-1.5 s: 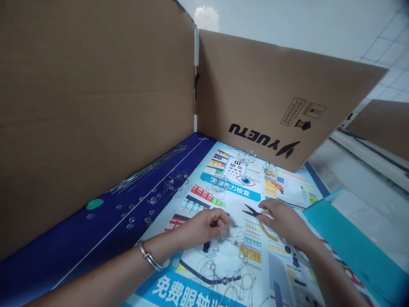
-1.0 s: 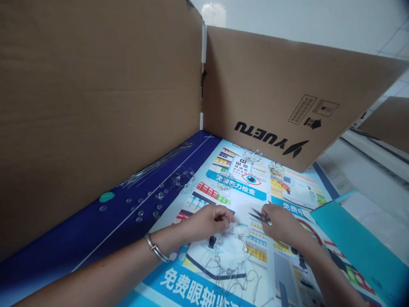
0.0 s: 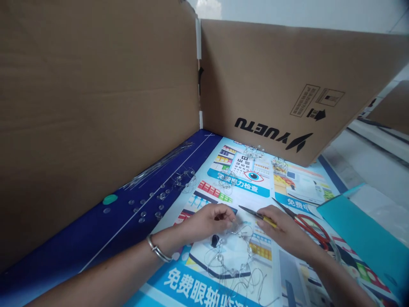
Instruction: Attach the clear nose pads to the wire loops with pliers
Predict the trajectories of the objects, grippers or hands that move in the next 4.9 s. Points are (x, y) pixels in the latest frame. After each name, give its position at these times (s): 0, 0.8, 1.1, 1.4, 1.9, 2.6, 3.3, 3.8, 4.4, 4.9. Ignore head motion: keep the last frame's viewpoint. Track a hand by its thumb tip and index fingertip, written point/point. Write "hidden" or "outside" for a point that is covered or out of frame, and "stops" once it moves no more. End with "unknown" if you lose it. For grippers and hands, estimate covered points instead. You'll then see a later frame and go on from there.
yellow-handled pliers: (261, 217) (249, 244) (249, 243) (250, 244) (261, 235) (258, 238) (257, 237) (254, 235) (255, 234) (258, 234)
wire loops with clear nose pads: (233, 250) (230, 260) (230, 260) (230, 261) (236, 255) (237, 251) (236, 250) stops
left hand: (234, 224)/(234, 224) (233, 222)/(232, 226) (233, 223)/(232, 227) (234, 224)/(234, 229) (238, 237)/(236, 223) (238, 232)/(234, 237) (233, 233)/(233, 234) (233, 233)/(233, 238) (234, 232)/(236, 235) (234, 230)/(235, 231)
right hand: (262, 220)/(258, 215) (250, 251)/(253, 244) (250, 249)/(253, 243) (250, 250)/(254, 247) (258, 239)/(260, 239) (257, 242)/(257, 237) (255, 242)/(256, 237) (255, 241)/(257, 231) (255, 241)/(257, 231) (259, 241)/(259, 230)

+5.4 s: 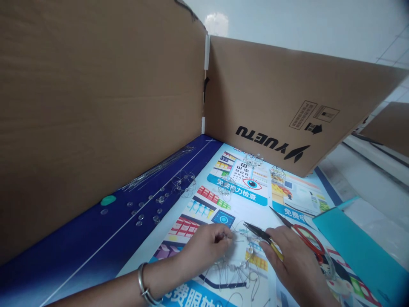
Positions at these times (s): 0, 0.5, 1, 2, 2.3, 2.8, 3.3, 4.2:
yellow-handled pliers: (266, 237) (264, 243) (266, 242) (263, 250) (258, 248) (256, 249) (253, 248) (250, 248)
wire loops with clear nose pads: (235, 253) (235, 256) (234, 258) (234, 258) (234, 258) (234, 259) (233, 261) (230, 259)
right hand: (266, 244)/(267, 233) (265, 249)/(264, 240) (266, 248)/(265, 239) (264, 257)/(263, 248) (259, 255)/(259, 247) (257, 255)/(258, 249) (254, 253)/(256, 247) (252, 254)/(256, 247)

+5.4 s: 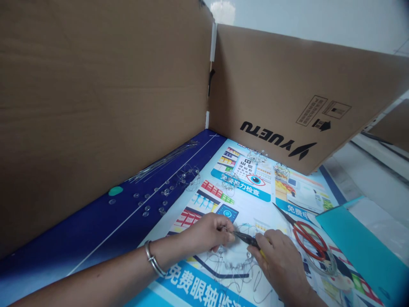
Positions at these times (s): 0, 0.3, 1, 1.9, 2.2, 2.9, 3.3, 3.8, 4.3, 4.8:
yellow-handled pliers: (253, 242) (258, 240) (255, 242) (252, 243) (252, 243) (252, 243) (253, 243) (255, 243) (264, 226) (265, 222)
wire loops with clear nose pads: (233, 251) (233, 251) (232, 258) (231, 259) (231, 259) (231, 258) (231, 257) (231, 258) (227, 240) (222, 238)
left hand: (236, 237)/(233, 238) (236, 237)/(233, 238) (232, 243)/(233, 244) (225, 242)/(228, 244) (226, 241)/(228, 244) (227, 241)/(229, 243) (228, 240)/(228, 243) (228, 240)/(228, 243) (224, 220)/(223, 223) (225, 212)/(221, 215)
right hand: (254, 246)/(257, 244) (260, 245)/(262, 238) (261, 247)/(260, 238) (262, 249)/(259, 240) (261, 249)/(258, 240) (262, 249)/(259, 238) (263, 249)/(258, 240) (258, 248)/(259, 238) (262, 231)/(264, 222) (264, 227)/(264, 216)

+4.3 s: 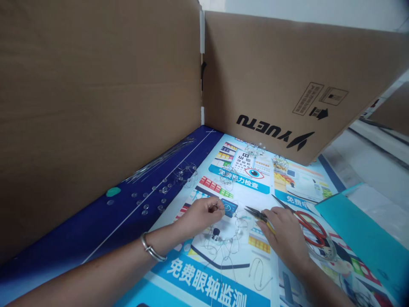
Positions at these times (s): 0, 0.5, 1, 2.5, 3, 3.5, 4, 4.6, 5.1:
wire loops with clear nose pads: (227, 233) (221, 231) (224, 232) (221, 226) (221, 224) stops
left hand: (223, 214)/(222, 216) (223, 206)/(219, 209) (223, 208)/(220, 211) (217, 195)/(213, 198) (216, 195)/(213, 199) (215, 195)/(213, 198) (218, 197)/(214, 202) (218, 197)/(215, 201) (220, 199)/(217, 204)
right hand: (261, 222)/(264, 214) (264, 219)/(264, 208) (264, 218)/(264, 207) (260, 262)/(245, 237) (272, 277)/(262, 268) (257, 289)/(246, 276) outside/(218, 287) outside/(216, 292) outside/(199, 275)

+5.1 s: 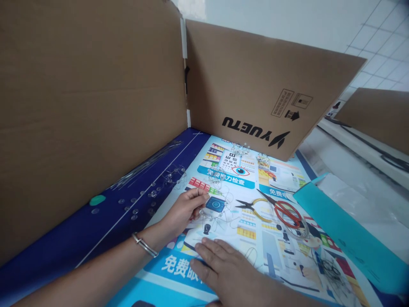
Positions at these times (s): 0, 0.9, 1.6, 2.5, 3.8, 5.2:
wire loops with clear nose pads: (211, 216) (218, 220) stops
left hand: (209, 196)/(206, 200) (213, 199)/(209, 204) (216, 202)/(213, 206) (212, 196)/(215, 203) (208, 199)/(207, 202) (200, 198)/(206, 201)
right hand: outside/(192, 264) (249, 235)/(239, 224) (244, 229)/(243, 231) (245, 232)/(242, 233) (248, 233)/(243, 234) (250, 228)/(245, 229)

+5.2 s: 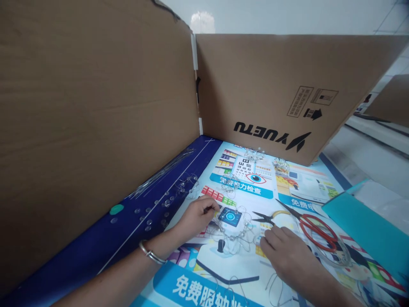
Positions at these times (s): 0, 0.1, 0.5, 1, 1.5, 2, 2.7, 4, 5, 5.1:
left hand: (213, 210)/(219, 212) (213, 210)/(219, 213) (212, 211)/(220, 214) (208, 206)/(213, 213) (213, 208)/(217, 207) (218, 215)/(224, 211) (219, 219)/(227, 211) (227, 227)/(231, 231) (249, 287)/(259, 297) (247, 279)/(258, 291)
right hand: (271, 248)/(265, 248) (271, 249)/(265, 248) (271, 245)/(268, 248) (265, 260)/(253, 256) (264, 262)/(254, 261) (263, 260)/(254, 261) (263, 263)/(253, 260) (266, 264)/(254, 261) (264, 281)/(253, 284) (265, 278)/(253, 285)

